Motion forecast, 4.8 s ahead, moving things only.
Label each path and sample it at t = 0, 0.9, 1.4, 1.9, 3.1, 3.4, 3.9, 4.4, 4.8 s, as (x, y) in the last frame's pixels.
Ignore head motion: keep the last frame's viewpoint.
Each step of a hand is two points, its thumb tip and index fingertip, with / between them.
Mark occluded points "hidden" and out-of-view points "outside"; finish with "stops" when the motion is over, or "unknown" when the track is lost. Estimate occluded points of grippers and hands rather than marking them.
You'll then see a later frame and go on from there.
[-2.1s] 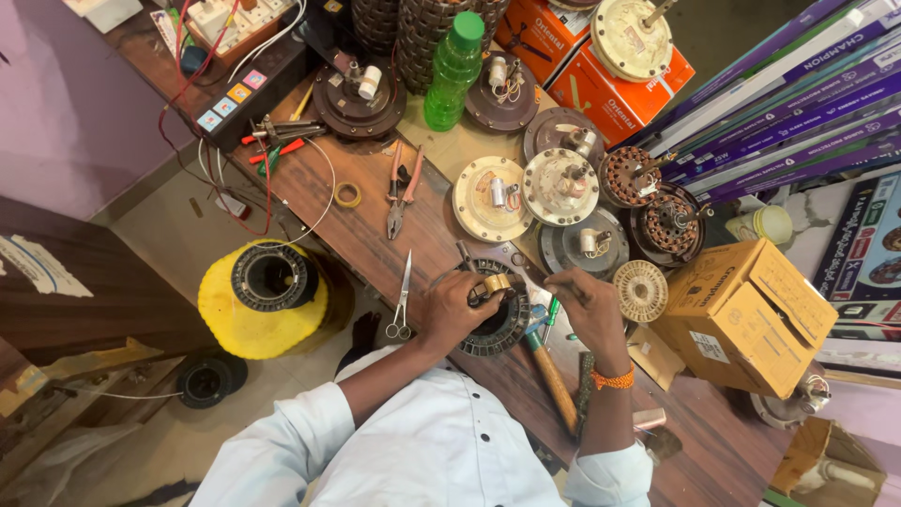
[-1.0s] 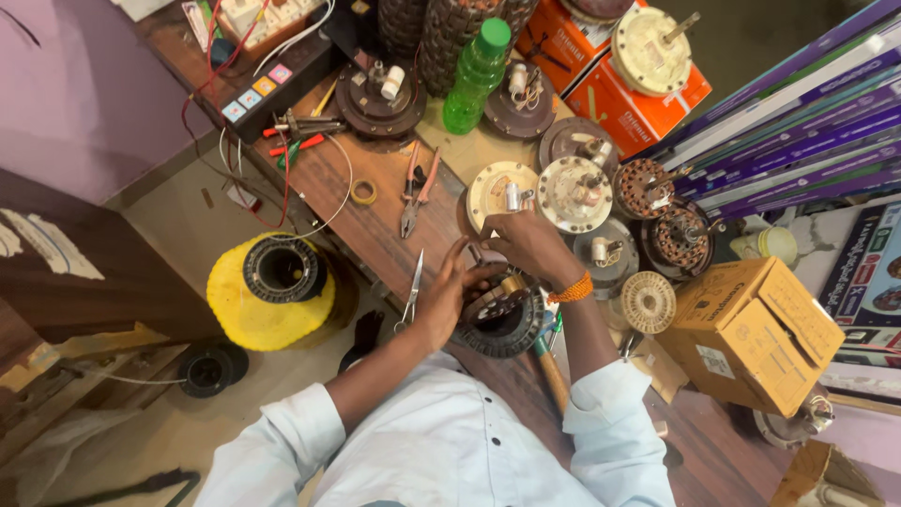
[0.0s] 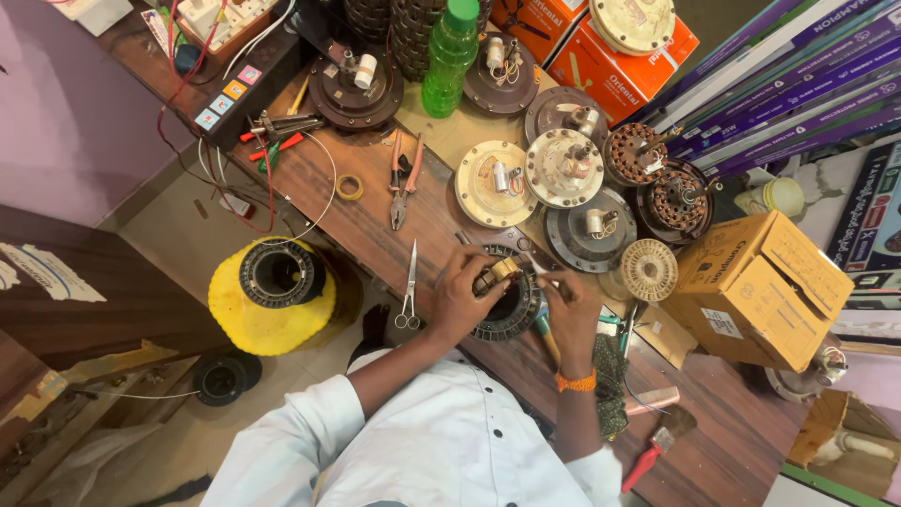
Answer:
fan stator with shaft and tan tape: (497, 275) (499, 302) (500, 263) (489, 240) (470, 289) (477, 280) (483, 273) (484, 252) (483, 246)
small dark wire-winding stick: (562, 292) (529, 311) (547, 313) (527, 206) (501, 313) (510, 306) (526, 319) (519, 307) (513, 297)
left hand: (506, 284)/(492, 262) (495, 289)/(483, 249) (506, 274)/(501, 238) (500, 254)/(475, 194) (459, 276)/(445, 230) (465, 266)/(468, 241) (489, 287)/(478, 267) (486, 265)/(481, 251) (472, 244)/(475, 232)
right hand: (542, 282)/(543, 280) (509, 306)/(515, 300) (527, 301)/(527, 301) (505, 207)/(504, 200) (477, 304)/(478, 298) (485, 296)/(486, 292) (509, 308)/(510, 304) (504, 299)/(503, 295) (498, 284)/(498, 282)

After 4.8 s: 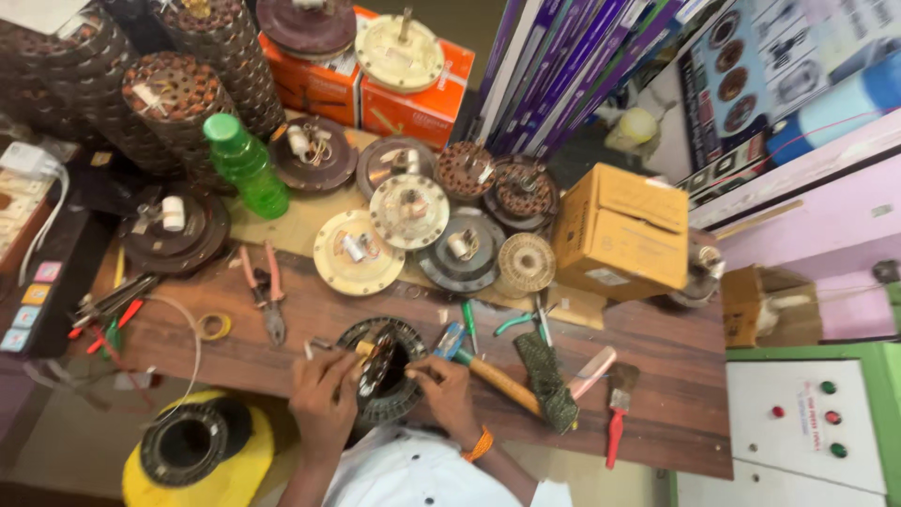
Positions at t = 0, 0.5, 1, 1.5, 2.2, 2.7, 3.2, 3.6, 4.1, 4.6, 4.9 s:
fan stator with shaft and tan tape: (372, 359) (382, 356) (385, 355) (374, 350) (371, 353) (372, 356) (381, 361) (390, 363) (375, 352) stops
small dark wire-winding stick: (431, 375) (446, 367) (445, 369) (438, 366) (408, 328) hidden hidden hidden (453, 363) (399, 309) (406, 326)
left hand: (361, 363)/(358, 351) (375, 346)/(378, 340) (378, 346)/(344, 310) (396, 362)/(342, 335) (386, 358)/(350, 338) (390, 357)/(341, 337) (370, 354)/(320, 331) (404, 377)/(382, 347) (388, 357)/(358, 342) (387, 356)/(367, 356) (373, 359)/(333, 329)
right hand: (412, 371)/(412, 368) (425, 366)/(424, 359) (426, 366)/(425, 362) (422, 367)/(420, 363) (391, 329)/(389, 325) (373, 327)/(370, 321) (371, 357)/(371, 349) (413, 367)/(416, 366) (431, 363)/(433, 362) (380, 318)/(377, 311) (339, 330)/(339, 326)

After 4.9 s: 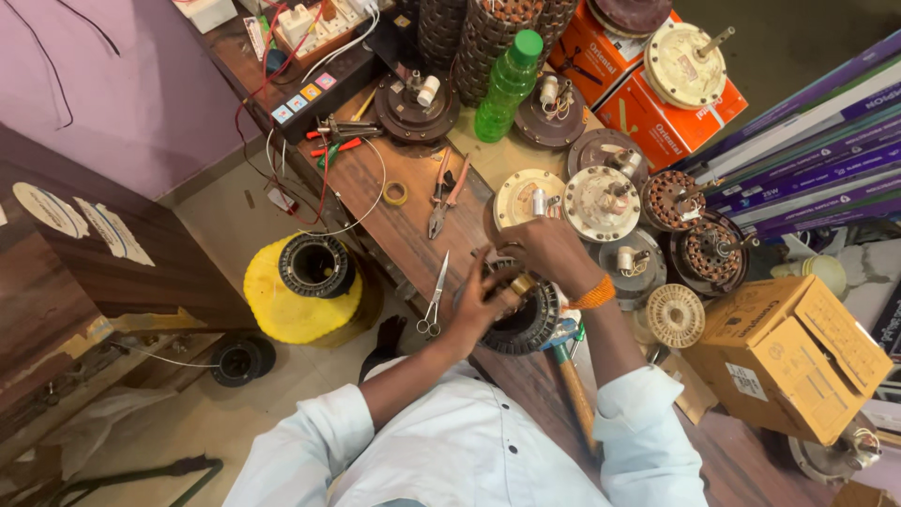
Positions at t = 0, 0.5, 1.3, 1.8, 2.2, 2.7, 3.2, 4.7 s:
small dark wire-winding stick: (557, 287) (547, 316) (576, 294) (558, 303) (543, 311) (545, 343) (574, 306) hidden
left hand: (512, 293)/(489, 249) (506, 289)/(489, 253) (515, 305)/(503, 291) (489, 270)/(485, 251) (499, 292)/(485, 256) (516, 326)/(496, 274) (516, 310)/(508, 288) (489, 272)/(493, 267)
right hand: (504, 251)/(504, 248) (525, 311)/(529, 308) (555, 283)/(559, 276) (513, 262)/(512, 260) (524, 302)/(529, 296) (528, 333)/(529, 334) (551, 294)/(553, 287) (513, 267)/(510, 262)

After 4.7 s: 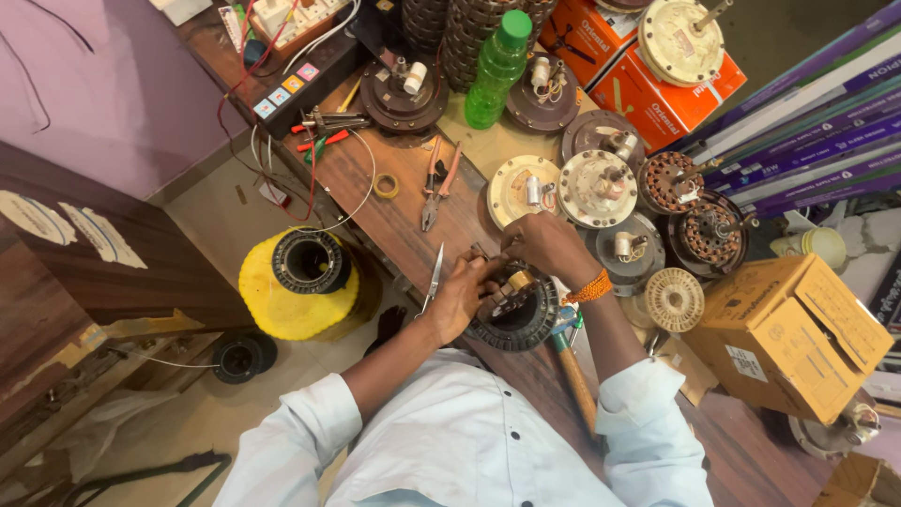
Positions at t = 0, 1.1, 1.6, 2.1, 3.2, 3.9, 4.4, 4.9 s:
small dark wire-winding stick: hidden (571, 325) (552, 263) (536, 274) (532, 260) (539, 306) (555, 334) (528, 258)
left hand: (485, 258)/(488, 253) (518, 293)/(501, 282) (516, 301)/(505, 282) (503, 275)/(489, 234) (512, 295)/(500, 277) (498, 281)/(484, 250) (514, 299)/(499, 280) (509, 298)/(497, 280)
right hand: (508, 252)/(506, 247) (549, 311)/(552, 305) (531, 262)/(532, 256) (516, 274)/(521, 268) (517, 257)/(516, 252) (516, 299)/(516, 295) (534, 325)/(535, 323) (513, 258)/(511, 254)

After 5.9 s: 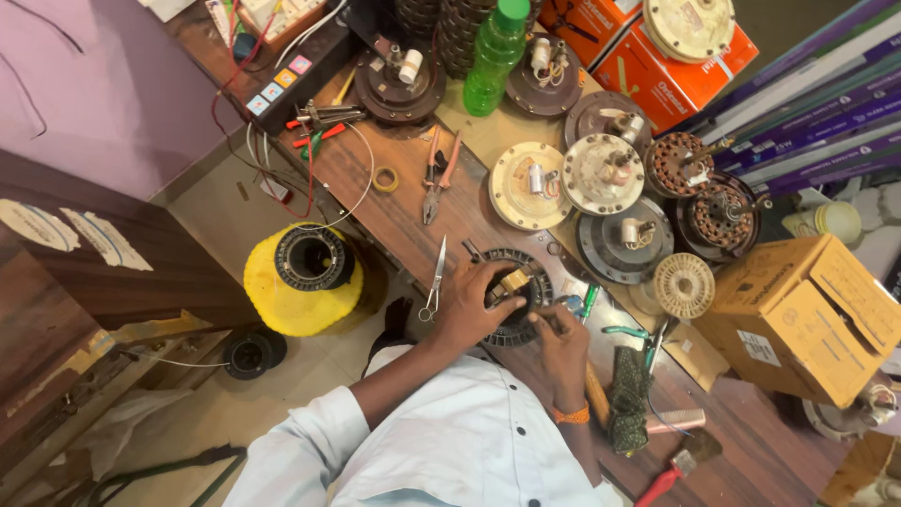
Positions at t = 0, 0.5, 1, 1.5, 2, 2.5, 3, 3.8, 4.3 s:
small dark wire-winding stick: (552, 323) (551, 260) (553, 278) (555, 297) (556, 338) (582, 277) (575, 305) (564, 342) (562, 251)
left hand: (515, 303)/(503, 269) (516, 293)/(508, 267) (503, 270)/(482, 224) (501, 282)/(489, 225) (526, 299)/(516, 269) (516, 291)/(507, 267) (499, 262)/(491, 231) (523, 299)/(509, 277) (507, 294)/(497, 279)
right hand: (531, 316)/(534, 316) (531, 256)/(528, 249) (499, 256)/(506, 248) (531, 294)/(539, 283) (543, 326)/(541, 315) (563, 265)/(564, 257) (503, 247)/(504, 242) (543, 332)/(545, 332) (535, 251)/(545, 249)

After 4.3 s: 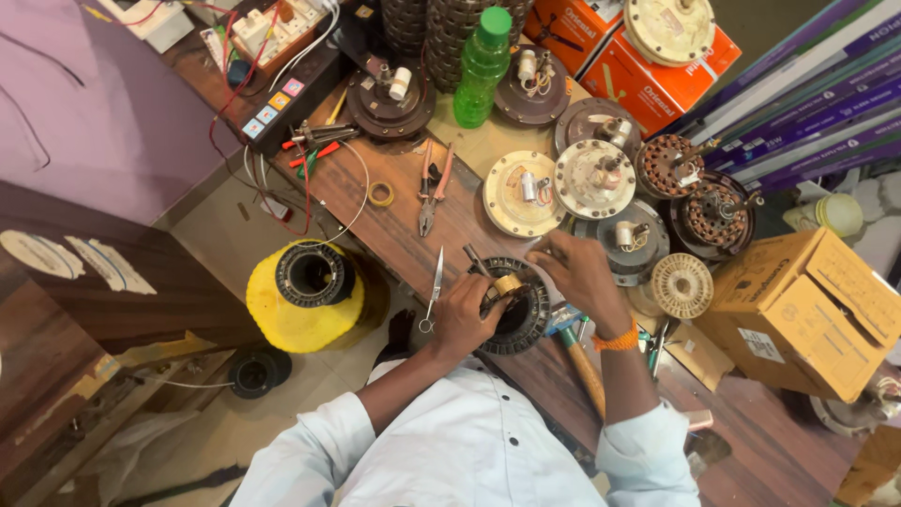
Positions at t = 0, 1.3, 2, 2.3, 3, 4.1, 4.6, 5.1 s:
small dark wire-winding stick: (556, 255) (564, 332) hidden hidden (561, 345) (539, 295) (536, 336) (530, 260)
left hand: (504, 301)/(493, 286) (515, 301)/(503, 268) (512, 299)/(501, 269) (489, 277)/(472, 238) (510, 301)/(499, 278) (494, 283)/(470, 248) (511, 318)/(493, 280) (506, 297)/(488, 286)
right hand: (530, 257)/(539, 254) (543, 320)/(544, 312) (498, 247)/(501, 241) (492, 260)/(494, 253) (538, 336)/(540, 337) (516, 299)/(522, 292) (524, 333)/(527, 333) (517, 257)/(514, 251)

